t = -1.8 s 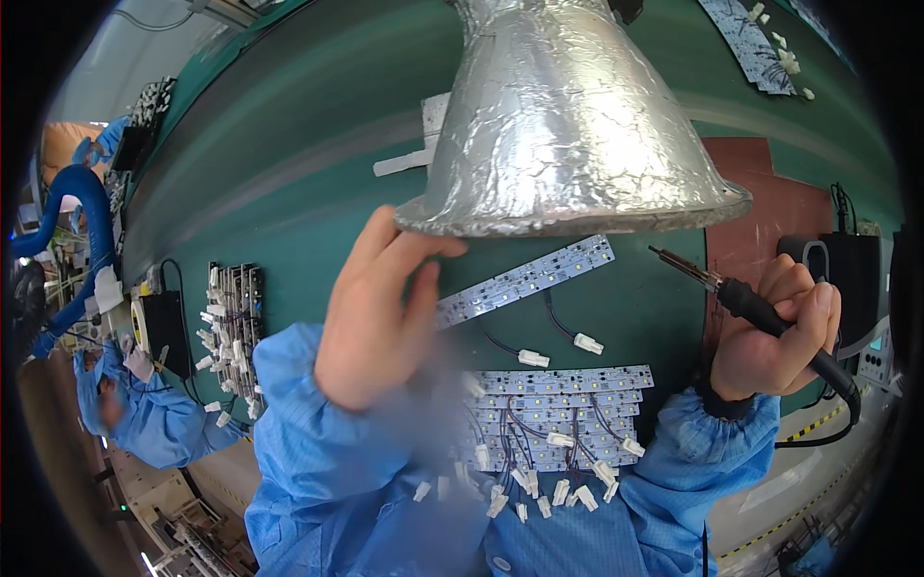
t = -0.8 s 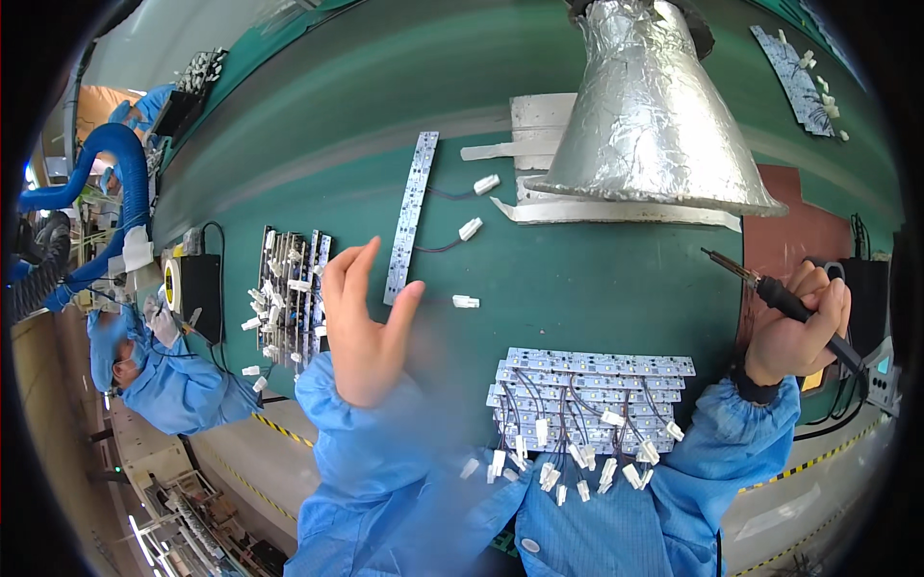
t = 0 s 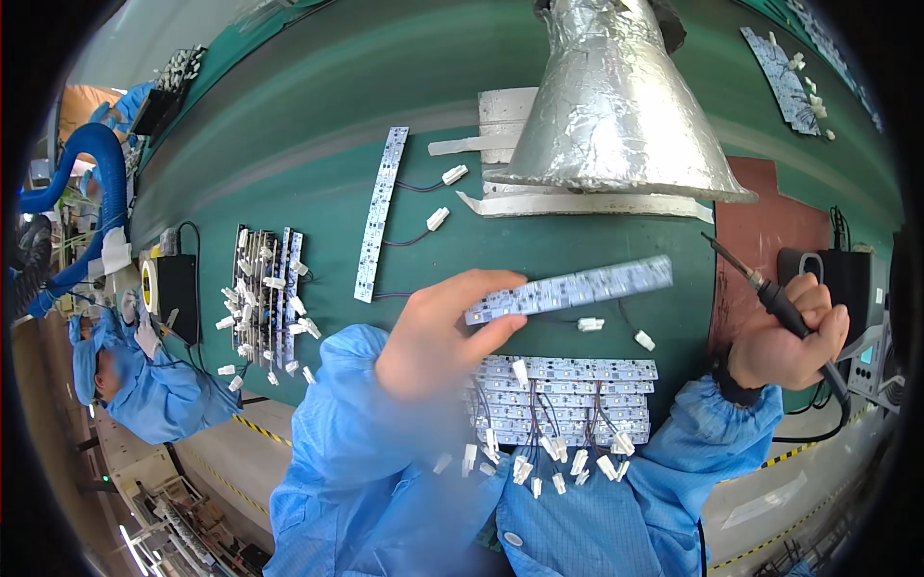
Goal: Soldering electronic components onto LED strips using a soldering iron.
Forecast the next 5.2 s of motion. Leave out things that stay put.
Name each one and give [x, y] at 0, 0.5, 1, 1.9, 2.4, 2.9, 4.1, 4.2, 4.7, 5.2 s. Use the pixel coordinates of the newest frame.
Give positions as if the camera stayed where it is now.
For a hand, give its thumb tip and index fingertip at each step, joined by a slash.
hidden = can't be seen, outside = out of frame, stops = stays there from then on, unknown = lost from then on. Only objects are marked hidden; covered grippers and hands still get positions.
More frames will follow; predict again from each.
black-handled soldering iron: [780, 306] [640, 376] [622, 369] [689, 334] [678, 328] [703, 330] [736, 301] [734, 300] [729, 298] [767, 302]
left hand: [518, 329]/[516, 291] [523, 319]/[526, 281] [526, 324]/[528, 284] [520, 323]/[520, 283] [518, 323]/[517, 282] [518, 322]/[517, 281] [504, 316]/[506, 277] [504, 315]/[505, 277] [504, 315]/[509, 272] [490, 328]/[490, 286]
right hand: [836, 308]/[806, 331] [699, 405]/[683, 391] [669, 402]/[664, 383] [749, 327]/[722, 343] [734, 321]/[711, 335] [766, 317]/[737, 336] [786, 273]/[766, 313] [784, 272]/[764, 312] [779, 274]/[756, 308] [824, 293]/[795, 320]

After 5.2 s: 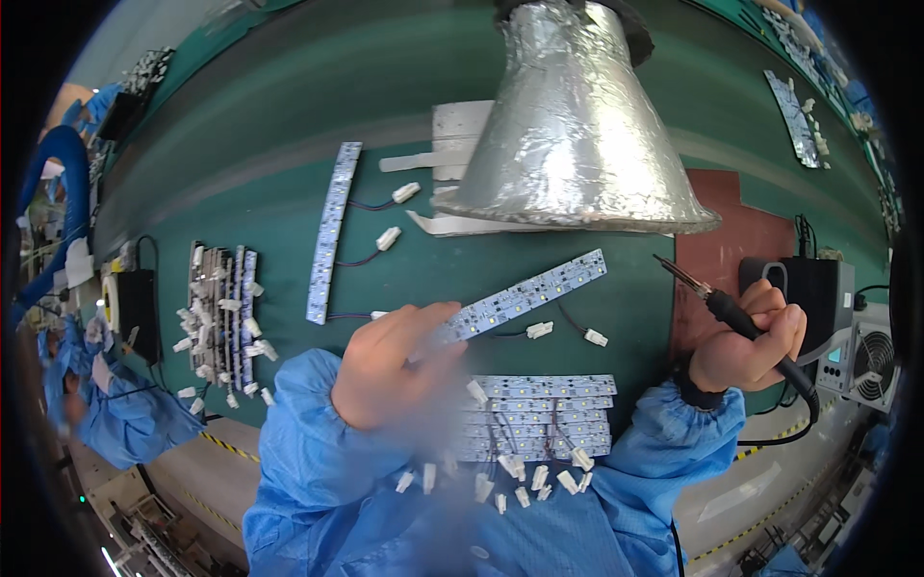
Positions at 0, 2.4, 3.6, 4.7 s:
LED strip with wired connectors: [514, 300] [320, 209] [330, 213] [337, 217]
left hand: [448, 348]/[447, 306] [316, 276]/[307, 249] [327, 283]/[317, 256] [335, 288]/[323, 259]

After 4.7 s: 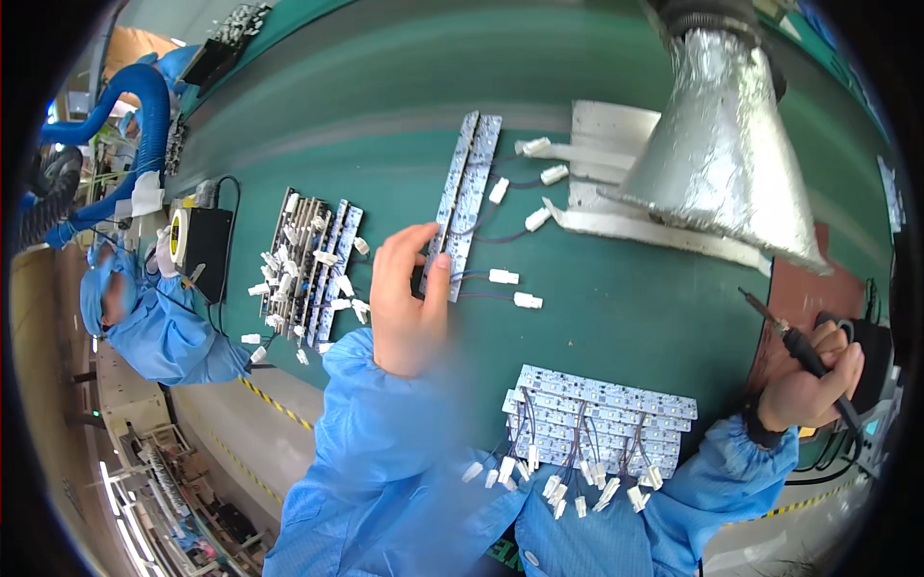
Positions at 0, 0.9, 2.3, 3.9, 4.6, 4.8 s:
black-handled soldering iron: [806, 353] [792, 362] [736, 393] [751, 376] [739, 363] [735, 361]
LED strip with wired connectors: [608, 394] [608, 394] [636, 296] stops
left hand: [439, 262]/[431, 230] [430, 255]/[428, 233] [589, 331]/[605, 285] [589, 336]/[611, 294] [585, 337]/[605, 297] [583, 336]/[602, 296]
right hand: [852, 344]/[826, 368] [815, 318]/[787, 352] [792, 409]/[761, 405] [807, 375]/[777, 391] [791, 358]/[766, 373] [788, 355]/[765, 370]

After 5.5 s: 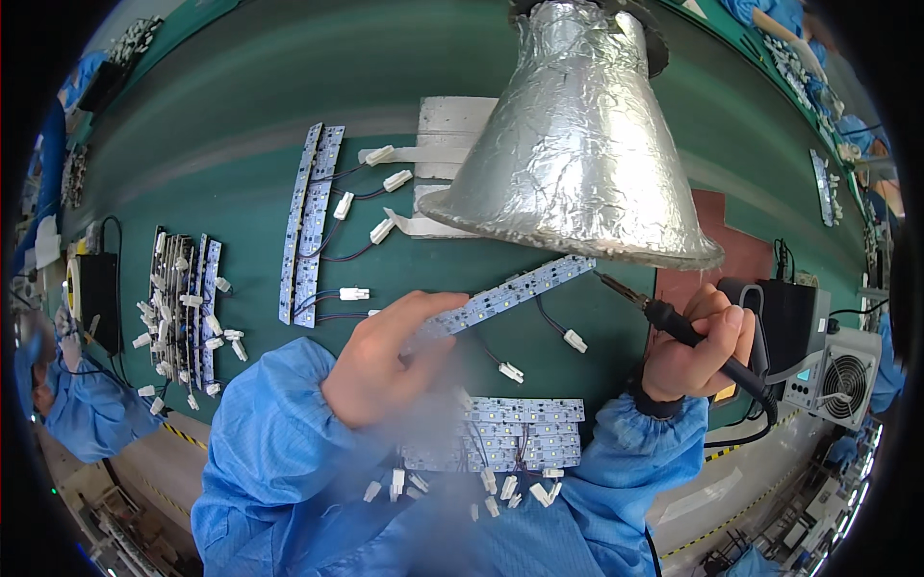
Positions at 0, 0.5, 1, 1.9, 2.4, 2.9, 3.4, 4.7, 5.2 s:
black-handled soldering iron: [674, 323] [670, 317] [667, 318] [717, 311] [718, 312] [712, 328] [712, 318] [687, 330] [683, 326]
LED strip with wired connectors: [502, 297] [504, 297] [506, 296] [480, 347] [476, 358] [469, 312] [371, 354] [278, 195] [282, 205]
left hand: [443, 345]/[458, 301] [441, 344]/[457, 301] [440, 341]/[456, 301] [450, 383]/[460, 325] [449, 392]/[459, 336] [450, 350]/[457, 304] [352, 395]/[344, 340] [310, 283]/[296, 228] [332, 319]/[315, 263]
right hand: [735, 304]/[707, 337] [731, 299]/[700, 329] [729, 300]/[698, 329] [771, 304]/[745, 334] [772, 303]/[745, 336] [769, 328]/[740, 354] [765, 313]/[737, 341] [706, 287]/[673, 312] [718, 296]/[687, 323]

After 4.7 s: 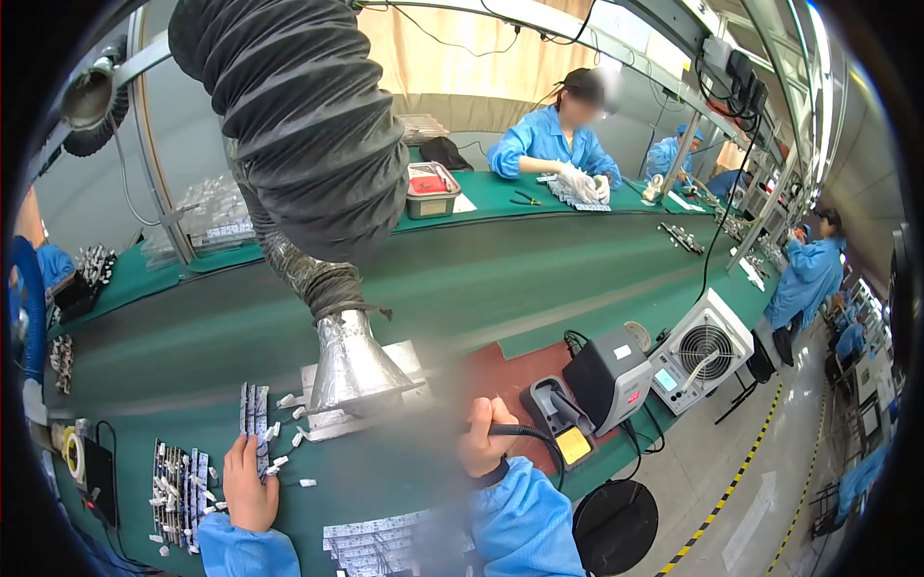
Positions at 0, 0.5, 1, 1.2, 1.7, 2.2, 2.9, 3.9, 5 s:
black-handled soldering iron: [491, 428] [479, 427] [491, 417] [477, 418] [476, 431] [393, 483] [391, 482] [435, 454] [460, 440]
LED strip with wired connectors: [387, 525] [387, 525] [387, 525] [391, 518] [375, 458] [370, 455] hidden [366, 453] [366, 452]
left hand: [267, 475]/[254, 440] [283, 489]/[267, 453] [372, 547]/[366, 517] [366, 543]/[361, 519] [357, 485]/[359, 466] [355, 484]/[355, 462] unknown
right hand: [482, 399]/[478, 424] [487, 398]/[486, 425] [509, 388]/[503, 415] [502, 385]/[499, 414] [509, 406]/[503, 432] [407, 473]/[419, 481] [402, 469]/[415, 478] [453, 433]/[458, 450] [483, 412]/[483, 437]

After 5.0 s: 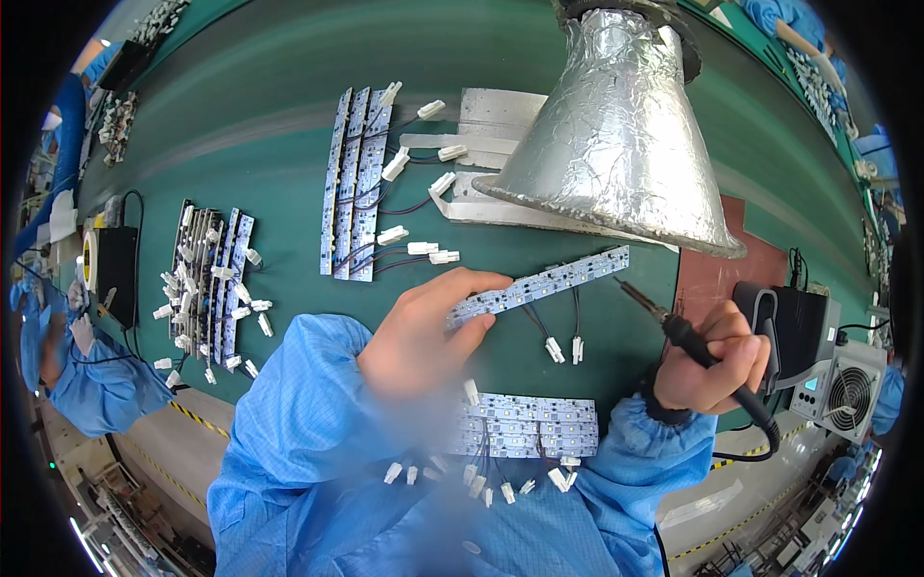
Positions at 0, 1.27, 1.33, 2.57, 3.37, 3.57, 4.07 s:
black-handled soldering iron: [689, 340] [692, 318] [692, 318] [711, 310] [731, 330] [658, 366] [575, 393]
LED strip with wired connectors: [541, 284] [542, 286] [542, 286] [306, 182] stops
LED strip with wired connectors: [518, 407] [518, 407] [518, 407] [518, 407] [531, 304] [529, 286] [537, 286]
left hand: [486, 318]/[504, 283] [482, 320]/[497, 286] [482, 320]/[497, 286] [317, 240]/[311, 203] [488, 347]/[498, 303] [486, 321]/[499, 279] [483, 323]/[493, 286]
right hand: [749, 335]/[715, 355] [744, 301]/[719, 330] [744, 301]/[718, 330] [761, 291]/[735, 323] [781, 329]/[753, 353] [723, 367]/[687, 378] [627, 401]/[613, 395]

